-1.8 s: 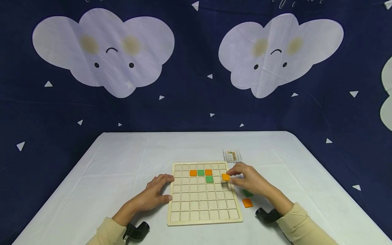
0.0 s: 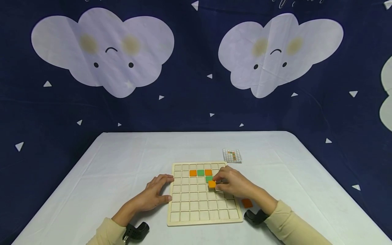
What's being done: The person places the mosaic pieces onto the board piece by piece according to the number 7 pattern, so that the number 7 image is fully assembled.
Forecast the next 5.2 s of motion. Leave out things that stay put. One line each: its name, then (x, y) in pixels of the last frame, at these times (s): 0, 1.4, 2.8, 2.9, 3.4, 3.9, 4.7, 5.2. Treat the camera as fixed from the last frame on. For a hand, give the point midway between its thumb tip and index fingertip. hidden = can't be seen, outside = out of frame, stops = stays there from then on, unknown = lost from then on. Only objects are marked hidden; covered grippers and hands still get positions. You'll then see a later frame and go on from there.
right hand: (215, 186) (213, 188) (213, 187) (213, 187) (215, 184) (219, 180) (228, 179) (233, 180)

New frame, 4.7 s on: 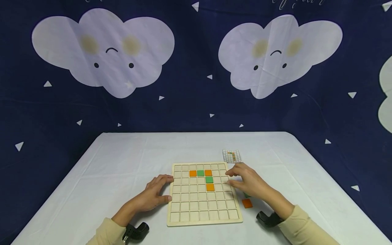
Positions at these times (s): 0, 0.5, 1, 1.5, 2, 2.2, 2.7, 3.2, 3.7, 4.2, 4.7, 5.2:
right hand: (228, 180) (232, 181) (238, 183) (243, 186) (246, 189) (247, 191) (248, 193) (249, 193) (250, 193) (250, 193) (250, 192) (246, 191)

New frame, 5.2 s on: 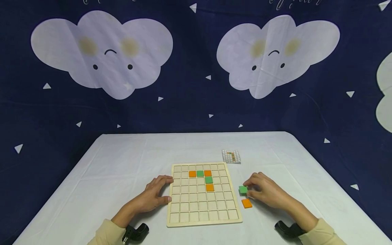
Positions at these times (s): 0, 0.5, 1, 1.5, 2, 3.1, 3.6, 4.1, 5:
green square mosaic tile: (243, 190) (237, 188) (233, 188) (229, 187) (224, 188) (217, 190) (214, 192) (212, 194) (211, 195)
right hand: (246, 190) (240, 189) (236, 189) (232, 189) (227, 189) (220, 190) (216, 192) (215, 194) (213, 196)

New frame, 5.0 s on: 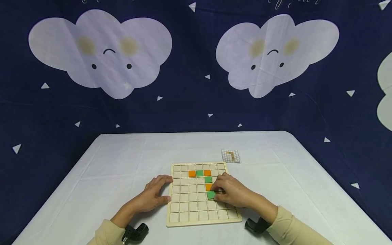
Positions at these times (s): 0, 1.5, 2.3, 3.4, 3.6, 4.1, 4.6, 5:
right hand: (213, 196) (216, 194) (226, 190) (238, 195) (240, 196) (243, 201) (246, 205) (248, 205)

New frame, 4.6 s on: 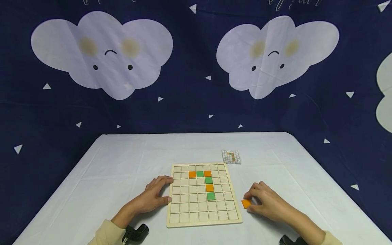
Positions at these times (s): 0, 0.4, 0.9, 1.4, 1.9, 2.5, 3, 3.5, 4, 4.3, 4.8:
orange square mosaic tile: (246, 203) (246, 203) (247, 204) (245, 201) (241, 199) (233, 199) (227, 200) (220, 202) (217, 204) (215, 204) (213, 204)
right hand: (247, 206) (249, 205) (249, 205) (248, 203) (245, 201) (236, 200) (230, 203) (223, 204) (219, 205) (217, 205) (215, 206)

